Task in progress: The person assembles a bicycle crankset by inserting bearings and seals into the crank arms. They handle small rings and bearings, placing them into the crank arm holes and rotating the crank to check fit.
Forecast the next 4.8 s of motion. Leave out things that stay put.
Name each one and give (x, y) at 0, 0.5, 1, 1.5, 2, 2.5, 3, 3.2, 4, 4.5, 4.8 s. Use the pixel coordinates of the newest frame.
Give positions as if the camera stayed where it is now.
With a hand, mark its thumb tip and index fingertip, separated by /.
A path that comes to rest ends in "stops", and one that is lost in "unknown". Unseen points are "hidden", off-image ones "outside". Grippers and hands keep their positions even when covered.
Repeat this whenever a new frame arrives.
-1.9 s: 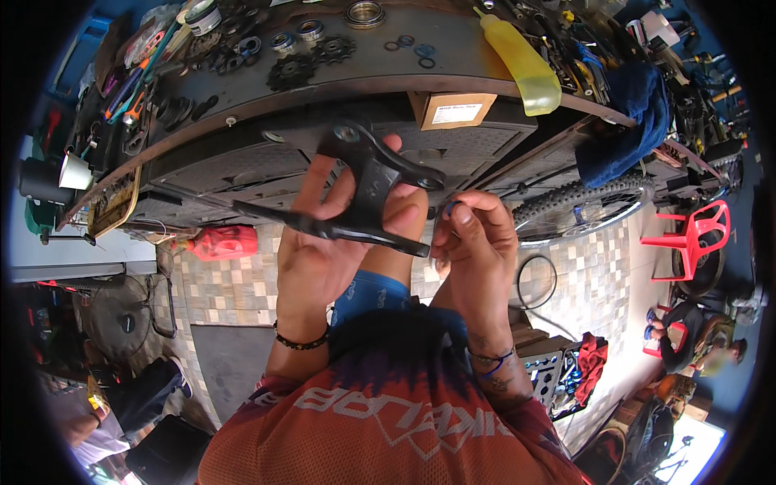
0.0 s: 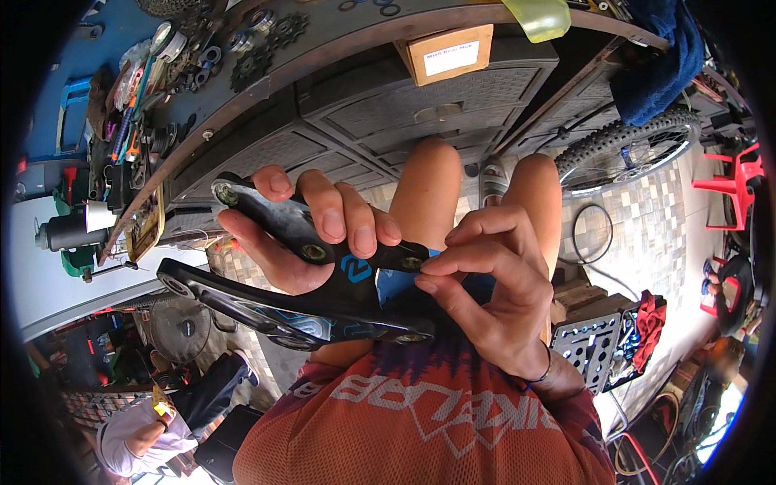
black bicycle linkage arm with bearings: (333, 279) (332, 272) (328, 270) (348, 276) (358, 285) (366, 283) (374, 291) (379, 291) (394, 285) (387, 290) (387, 289)
small blue seal ring: (423, 268) (413, 258) (410, 246) (411, 242) hidden hidden hidden hidden hidden hidden hidden
left hand: (220, 218)/(265, 179) (220, 215)/(264, 172) (214, 217)/(256, 176) (207, 249)/(257, 195) (207, 261)/(260, 202) (205, 278)/(257, 214) (204, 294)/(250, 232) (207, 293)/(254, 231) (216, 305)/(272, 229) (213, 302)/(264, 228) (211, 294)/(265, 223)
right hand: (425, 279)/(428, 264) (425, 267)/(426, 253) (414, 258)/(429, 233) (415, 250)/(425, 230) (411, 251)/(424, 230) (405, 243)/(415, 218) (407, 245)/(419, 216) (407, 243)/(418, 215) (415, 235)/(423, 209) stops

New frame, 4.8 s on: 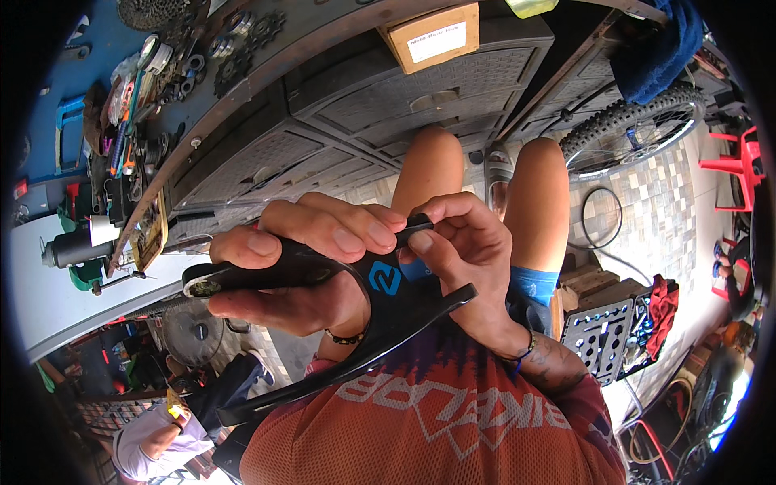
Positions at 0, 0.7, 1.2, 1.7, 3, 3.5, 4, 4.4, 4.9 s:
black bicycle linkage arm with bearings: (380, 298) (289, 243) (285, 219) (381, 314) (358, 315) (279, 222) (290, 249) (301, 242) (297, 222)
small blue seal ring: hidden (394, 211) (407, 200) hidden (415, 228) hidden hidden hidden hidden
left hand: (206, 309)/(247, 239) (239, 239)/(270, 186) (254, 210)/(287, 174) (234, 335)/(251, 276) (218, 325)/(230, 274) (228, 252)/(240, 187) (225, 313)/(238, 184) (229, 292)/(247, 185) (234, 250)/(273, 164)
right hand: (409, 239)/(422, 211) (401, 236)/(414, 202) (412, 224)/(424, 201) (430, 228)/(442, 205) (424, 247)/(422, 211) (412, 250)/(434, 213) (411, 243)/(445, 211) (419, 245)/(423, 229) (435, 255)/(439, 241)

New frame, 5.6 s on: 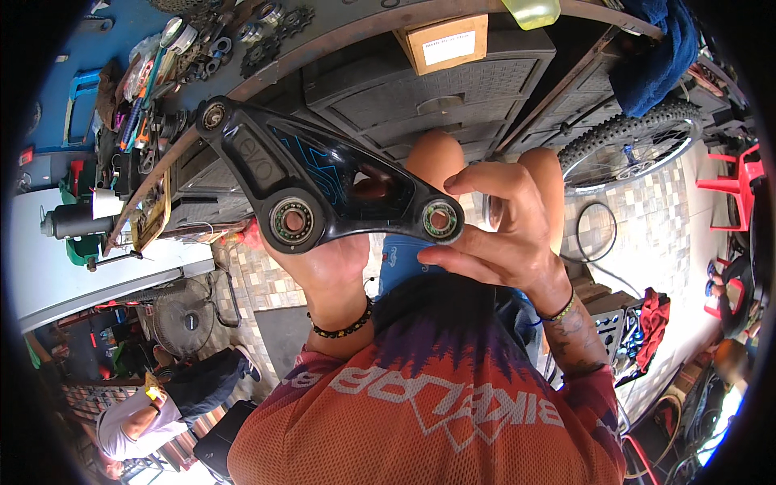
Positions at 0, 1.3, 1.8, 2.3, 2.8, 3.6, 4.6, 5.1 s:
black bicycle linkage arm with bearings: (318, 179) (451, 172) (472, 163) (429, 164) (435, 151) (260, 185) (234, 208) (268, 192)
small blue seal ring: hidden hidden hidden hidden hidden (324, 156) (281, 165) hidden
small blue seal ring: hidden hidden hidden hidden hidden hidden outside (324, 124)
left hand: (248, 191)/(294, 136) (390, 161)/(381, 120) (463, 222)/(402, 123) (372, 223)/(400, 143) (373, 210)/(412, 136) (238, 290)/(275, 148) (262, 291)/(246, 173) (367, 204)/(258, 120)
right hand: (430, 258)/(438, 230) (507, 195)/(494, 163) (520, 187)/(501, 162) (505, 136)/(496, 98) (503, 120)/(475, 110) outside outside (329, 108)/(327, 105)

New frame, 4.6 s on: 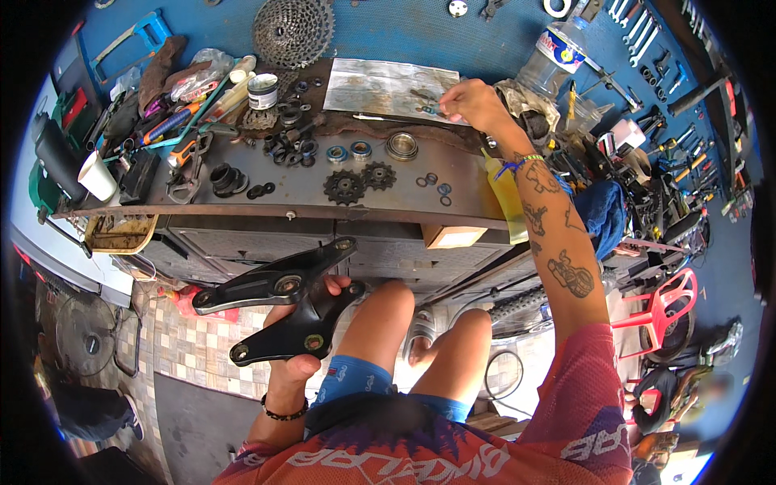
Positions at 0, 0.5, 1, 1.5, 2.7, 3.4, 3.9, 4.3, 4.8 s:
black bicycle linkage arm with bearings: (297, 303) (324, 302) (369, 301) (388, 305) (401, 311) (410, 324) (430, 339) (460, 358) (486, 326)
small blue seal ring: (433, 110) (406, 280) hidden hidden hidden hidden hidden hidden (443, 322)
left hand: (309, 377)/(312, 279) (400, 334)/(341, 245) (432, 336)/(382, 231) (433, 334)/(394, 237) (431, 324)/(404, 240) (416, 297)/(400, 240) (420, 306)/(423, 266) (435, 323)/(458, 294) (436, 313)/(465, 270)
right hand: (445, 108)/(443, 106) (423, 276)/(414, 270) (424, 314)/(420, 304) (422, 317)/(419, 306) (432, 328)/(423, 310) (431, 326)/(425, 322) (434, 340)/(430, 324) (439, 353)/(432, 325) (450, 325)/(450, 314)

